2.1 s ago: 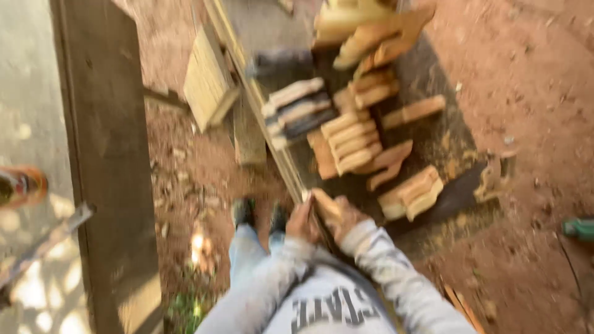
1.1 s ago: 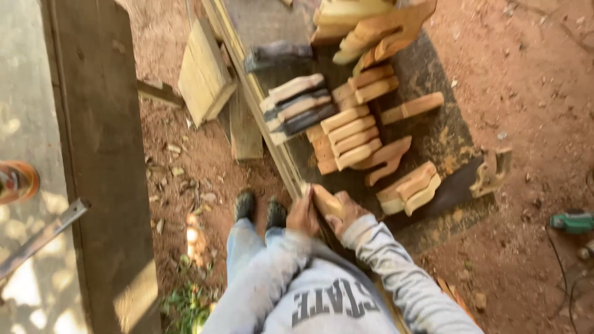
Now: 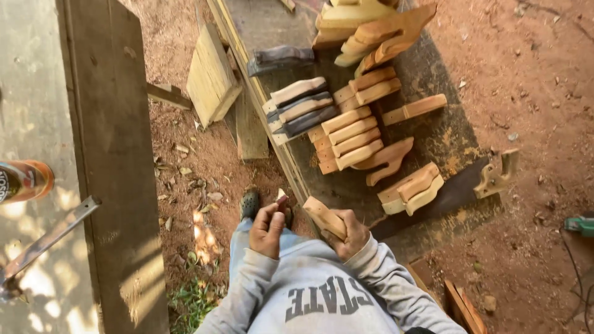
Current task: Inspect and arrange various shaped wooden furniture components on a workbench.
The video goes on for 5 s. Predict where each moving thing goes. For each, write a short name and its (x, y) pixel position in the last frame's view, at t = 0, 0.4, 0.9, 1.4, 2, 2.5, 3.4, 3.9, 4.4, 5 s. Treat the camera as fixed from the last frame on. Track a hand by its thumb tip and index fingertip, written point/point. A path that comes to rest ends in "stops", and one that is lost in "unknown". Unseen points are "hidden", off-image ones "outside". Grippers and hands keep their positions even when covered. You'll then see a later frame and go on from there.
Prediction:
light tan forked wooden piece: (326, 217) (335, 221) (321, 230) (326, 228) (330, 227) (328, 228) (329, 227) (328, 224) (326, 228) (323, 234)
small folded piece of sandpaper: (281, 199) (285, 215) (307, 199) (319, 197) (318, 196) (317, 197) (323, 198) (317, 199) (317, 201) (326, 202)
left hand: (280, 215)/(280, 207) (293, 224)/(282, 202) (309, 201)/(306, 203) (323, 200)/(315, 202) (322, 197)/(315, 199) (323, 200)/(313, 205) (328, 200)/(322, 203) (323, 199)/(314, 205) (323, 200)/(315, 204) (326, 203)/(324, 201)
right hand: (321, 235)/(330, 219) (327, 236)/(342, 220) (311, 237)/(320, 234) (315, 238)/(319, 237) (311, 235)/(321, 205) (335, 223)/(320, 206) (344, 240)/(328, 209) (335, 217)/(318, 198) (325, 211)/(316, 203) (311, 243)/(316, 246)

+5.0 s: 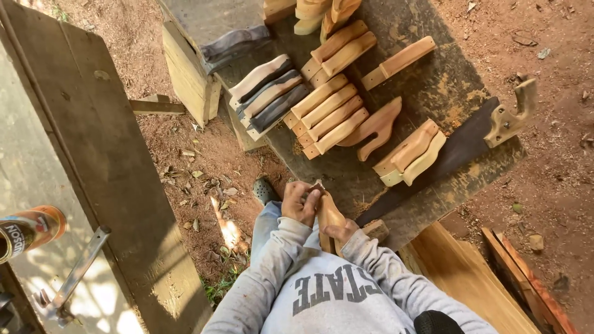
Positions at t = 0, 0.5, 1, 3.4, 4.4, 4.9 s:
light tan forked wooden piece: (329, 215) (331, 213) (329, 211) (332, 203) (327, 203) (327, 217)
small folded piece of sandpaper: (316, 189) (315, 191) (315, 190) (320, 176) (325, 187) (328, 192)
left hand: (317, 190)/(314, 188) (323, 195)/(320, 200) (318, 196)/(321, 191) (318, 190)/(325, 180) (325, 214)/(330, 193) (327, 210)/(333, 198)
right hand: (318, 228)/(325, 228) (320, 232)/(318, 193) (316, 227)/(324, 224) (320, 218)/(319, 186) (313, 219)/(322, 197) (316, 230)/(322, 222)

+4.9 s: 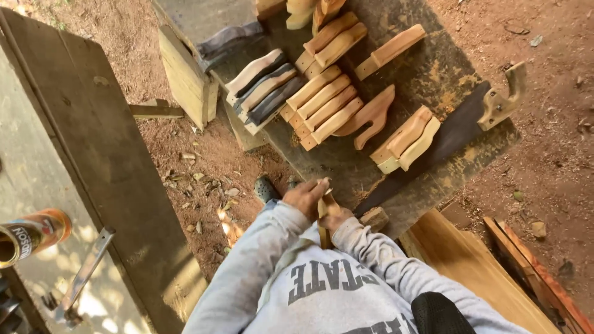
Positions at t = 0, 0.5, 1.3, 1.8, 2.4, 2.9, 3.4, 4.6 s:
light tan forked wooden piece: (327, 212) (328, 203) (330, 207) (331, 203) (333, 197) (338, 203) (328, 202) (331, 201)
small folded piece of sandpaper: (324, 186) (291, 173) (322, 181) hidden hidden (308, 215) (297, 206) (325, 178)
left hand: (324, 204)/(330, 192) (292, 187)/(297, 174) (321, 198)/(326, 178) (318, 206)/(322, 188) (315, 200)/(323, 179) (312, 230)/(316, 217) (298, 216)/(303, 202) (322, 196)/(335, 184)
right hand: (316, 225)/(321, 217) (320, 215)/(317, 205) (352, 181)/(330, 188) (347, 176)/(333, 173) (343, 185)/(338, 186) (351, 180)/(329, 200) (322, 228)/(328, 194) (322, 217)/(323, 199)

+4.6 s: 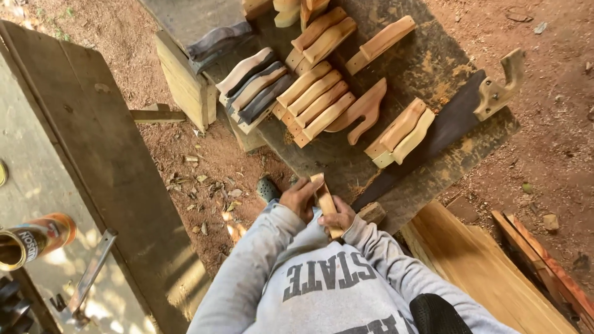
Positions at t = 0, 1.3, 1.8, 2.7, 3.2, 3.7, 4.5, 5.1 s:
light tan forked wooden piece: (327, 204) (330, 213) (323, 193) (326, 200) (336, 188) (385, 59) (387, 53) (387, 53)
reddish forked wooden piece: (365, 109) (365, 109) (365, 109) (365, 109) (365, 109) (365, 109) (351, 119) (353, 183)
small folded piece of sandpaper: (316, 180) (321, 188) (327, 214) (332, 224) (265, 178) (282, 206) (295, 206) (259, 192)
left hand: (314, 199)/(326, 185) (316, 208)/(331, 196) (321, 225)/(328, 202) (334, 226)/(338, 203) (266, 199)/(265, 172) (281, 221)/(286, 206) (288, 224)/(295, 207) (265, 208)/(259, 188)
right hand: (318, 221)/(320, 202) (318, 222)/(320, 199) (314, 218)/(314, 182) (326, 220)/(326, 179) (343, 189)/(343, 172) (368, 57)/(367, 83) (358, 131)/(348, 94) (358, 193)/(352, 152)

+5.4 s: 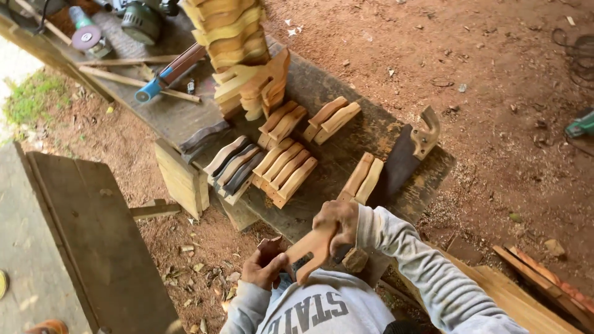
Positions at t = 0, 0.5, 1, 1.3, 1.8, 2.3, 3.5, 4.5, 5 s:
reddish forked wooden piece: (314, 247) (326, 222) (306, 225) (304, 237) (312, 235) (318, 244) (320, 242) (319, 237) (316, 235)
small folded piece of sandpaper: (275, 243) (283, 226) (291, 231) (292, 230) hidden hidden (316, 215) (312, 231) (310, 241)
left hand: (284, 257)/(278, 245) (284, 240)/(288, 223) (300, 234)/(299, 231) (300, 237)/(298, 229) (307, 256)/(307, 248) (308, 241)/(307, 240) (313, 236)/(317, 217) (303, 240)/(307, 222) (306, 258)/(317, 234)
right hand: (334, 252)/(318, 224) (344, 200)/(325, 201) (335, 228)/(327, 216) (322, 235)/(323, 228) (322, 243)/(306, 255) (328, 240)/(316, 250) (328, 238)/(312, 250) (306, 235)/(309, 217) (327, 235)/(309, 244)

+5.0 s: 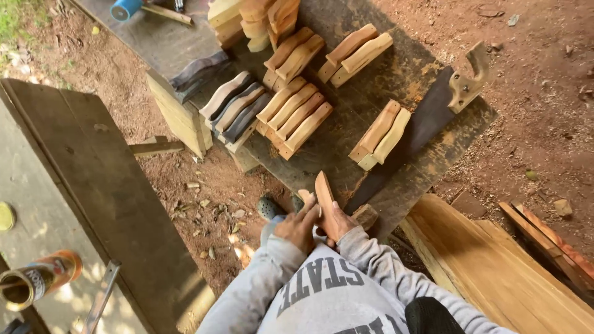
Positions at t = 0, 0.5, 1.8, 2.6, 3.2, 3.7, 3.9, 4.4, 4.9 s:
reddish forked wooden piece: (324, 199) (327, 202) (333, 198) (325, 196) (324, 206) (327, 199) (326, 205) (331, 200) (335, 210)
small folded piece of sandpaper: (317, 210) hidden (312, 188) (281, 196) (301, 180) (305, 185) (306, 186) (319, 189) (322, 169)
left hand: (312, 227)/(326, 202) (316, 214)/(318, 195) (308, 209)/(312, 181) (277, 217)/(283, 197) (295, 202)/(300, 175) (307, 214)/(315, 188) (303, 212)/(306, 183) (313, 209)/(322, 183) (320, 192)/(322, 167)
right hand: (334, 196)/(315, 203) (344, 201)/(326, 210) (326, 219)/(333, 213) (330, 219)/(341, 206) (331, 209)/(319, 203) (326, 205)/(321, 182) (322, 201)/(320, 181) (343, 196)/(327, 170) (352, 196)/(326, 206)

